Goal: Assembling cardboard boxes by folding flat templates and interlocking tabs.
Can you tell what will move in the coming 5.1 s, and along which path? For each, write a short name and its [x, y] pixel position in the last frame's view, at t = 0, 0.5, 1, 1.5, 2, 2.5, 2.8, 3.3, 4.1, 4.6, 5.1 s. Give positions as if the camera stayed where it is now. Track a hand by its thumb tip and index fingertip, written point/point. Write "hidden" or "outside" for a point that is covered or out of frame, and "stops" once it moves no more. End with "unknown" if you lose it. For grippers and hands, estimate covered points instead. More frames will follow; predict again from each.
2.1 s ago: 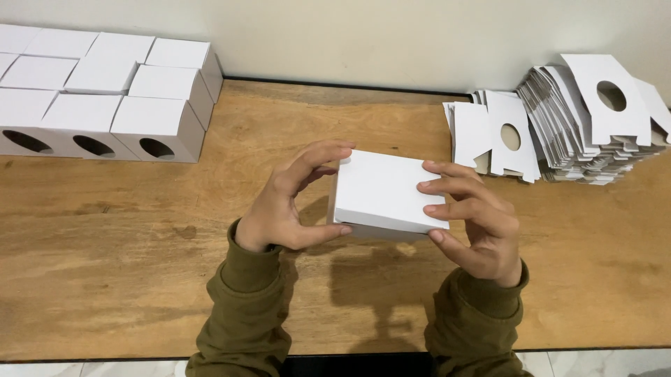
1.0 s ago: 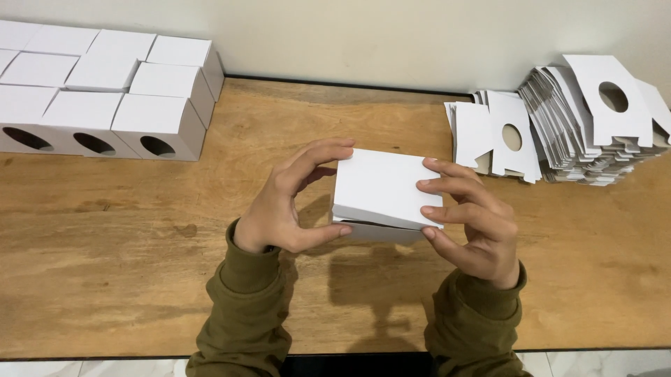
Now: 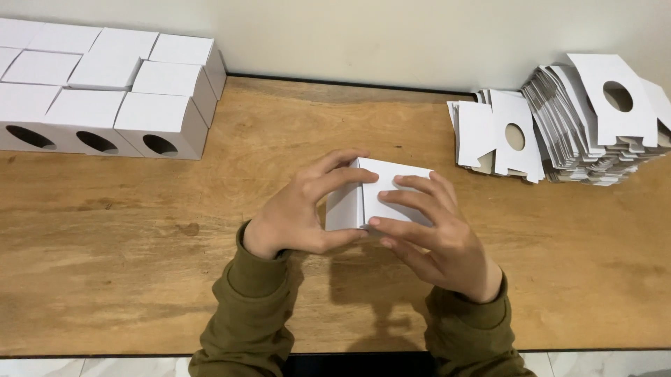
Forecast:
white cardboard box with round window: [377, 197] [374, 208] [376, 192] [401, 184] [404, 186] [404, 187] [397, 145] [430, 156] [421, 134] [434, 123] [223, 200]
left hand: [367, 234]/[375, 180] [368, 243]/[384, 189] [371, 228]/[373, 178] [362, 206]/[361, 176] [363, 209]/[369, 196] [363, 211]/[367, 208] [371, 185]/[367, 167] [333, 191]/[346, 149] [344, 163]/[350, 131] [354, 170]/[356, 143] [176, 238]/[173, 218]
right hand: [383, 240]/[372, 225] [385, 242]/[371, 235] [381, 234]/[372, 212] [430, 204]/[438, 177] [436, 210]/[442, 191] [437, 211]/[439, 200] [416, 183]/[459, 127] [424, 225]/[521, 129] [464, 172]/[467, 153] [459, 185]/[485, 150] [264, 248]/[266, 202]

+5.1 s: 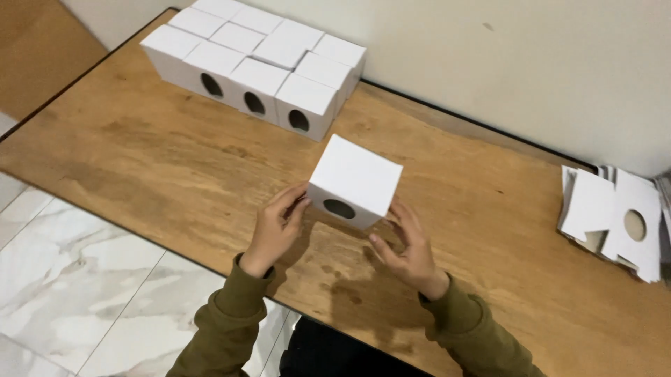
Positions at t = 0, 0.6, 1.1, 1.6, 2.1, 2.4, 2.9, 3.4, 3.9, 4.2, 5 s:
white cardboard box with round window: [353, 183] [176, 146] [162, 87] [164, 79] [195, 98] stops
white cardboard box template with round window: [614, 221] [614, 221] [614, 221] [614, 221] [614, 221] [614, 221] [643, 206] [662, 223] outside [610, 155] [552, 178]
left hand: [308, 201]/[311, 184] [154, 163]/[155, 155] [141, 103]/[145, 97] [144, 98]/[145, 90] [149, 123]/[134, 104] [376, 164]/[374, 160] [616, 227]/[591, 190] [620, 245]/[599, 198] [601, 212]/[603, 142] [507, 205]/[538, 134] [489, 202]/[493, 211]
right hand: [370, 236]/[385, 198] [209, 198]/[199, 149] [189, 140]/[181, 90] [188, 131]/[185, 82] [306, 156]/[304, 133] [495, 198]/[496, 182] [634, 237]/[670, 252] [653, 249]/outside [629, 223]/outside [630, 217]/[640, 195] [565, 233]/[624, 197]

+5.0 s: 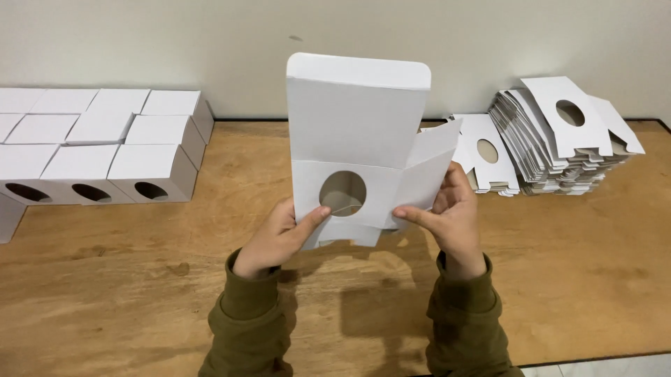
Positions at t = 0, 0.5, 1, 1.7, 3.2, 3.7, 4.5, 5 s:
white cardboard box template with round window: [365, 168] [370, 165] [366, 160] [399, 170] [386, 179] [373, 178] [390, 169] [387, 163]
left hand: [323, 212]/[332, 219] [324, 198]/[333, 202] [333, 200]/[345, 183] [353, 200]/[286, 157] [351, 287]/[329, 157] [342, 236]/[325, 155] [302, 195]/[340, 190] [314, 204]/[350, 194]
right hand: [398, 211]/[429, 159] [432, 181]/[425, 189] [385, 207]/[455, 140] [422, 198]/[407, 204] [405, 285]/[429, 155] [421, 249]/[429, 157] [462, 197]/[496, 164] [444, 191]/[489, 156]

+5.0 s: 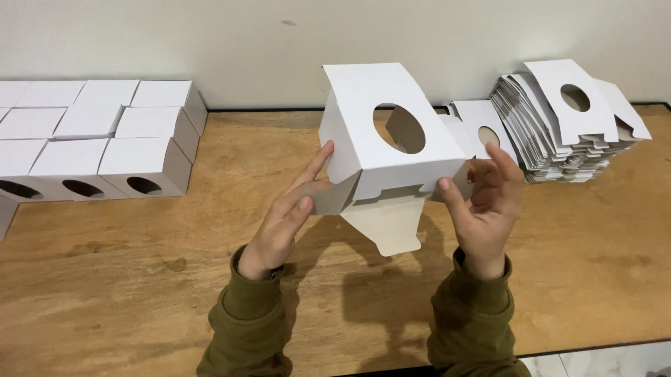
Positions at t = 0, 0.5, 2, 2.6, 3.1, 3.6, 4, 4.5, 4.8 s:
white cardboard box template with round window: [386, 152] [376, 168] [358, 188] [364, 194] [367, 198] [356, 202] [358, 185] [357, 197] [361, 201]
left hand: [309, 198]/[347, 186] [330, 204]/[320, 157] [353, 206]/[357, 200] [349, 195]/[337, 164] [342, 213]/[342, 170] [344, 228]/[350, 173] [358, 240]/[371, 188] [364, 220]/[354, 174] [368, 211]/[353, 167]
right hand: [445, 181]/[491, 144] [423, 177]/[423, 170] [384, 188]/[383, 193] [393, 187]/[400, 160] [396, 189]/[391, 185] [378, 236]/[364, 199] [387, 197]/[398, 179] [379, 211]/[391, 161] [379, 221]/[385, 159]

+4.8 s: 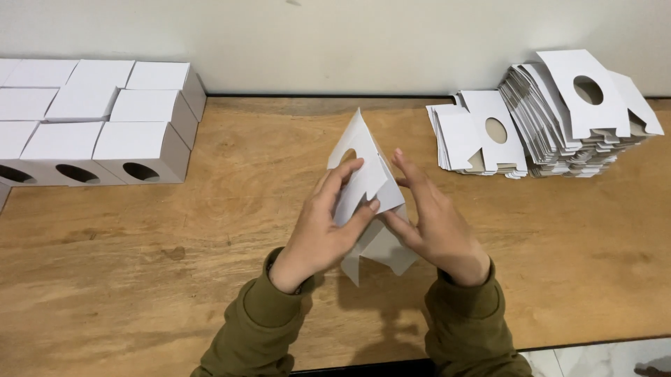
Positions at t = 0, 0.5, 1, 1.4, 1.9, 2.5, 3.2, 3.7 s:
white cardboard box template with round window: [369, 194] [370, 211] [370, 201] [366, 191] [333, 169] [346, 169] [360, 159] [362, 162]
left hand: [377, 206]/[362, 158] [348, 205]/[348, 154] [351, 214]/[359, 171] [350, 203]/[352, 172] [286, 174]/[300, 146] [296, 196]/[313, 159] [356, 212]/[308, 142] [348, 209]/[308, 137]
right hand: [386, 215]/[395, 151] [422, 203]/[417, 194] [411, 179]/[405, 160] [394, 197]/[407, 152] [401, 242]/[381, 226] [370, 231]/[383, 207] [380, 215]/[397, 195] [377, 214]/[394, 184]

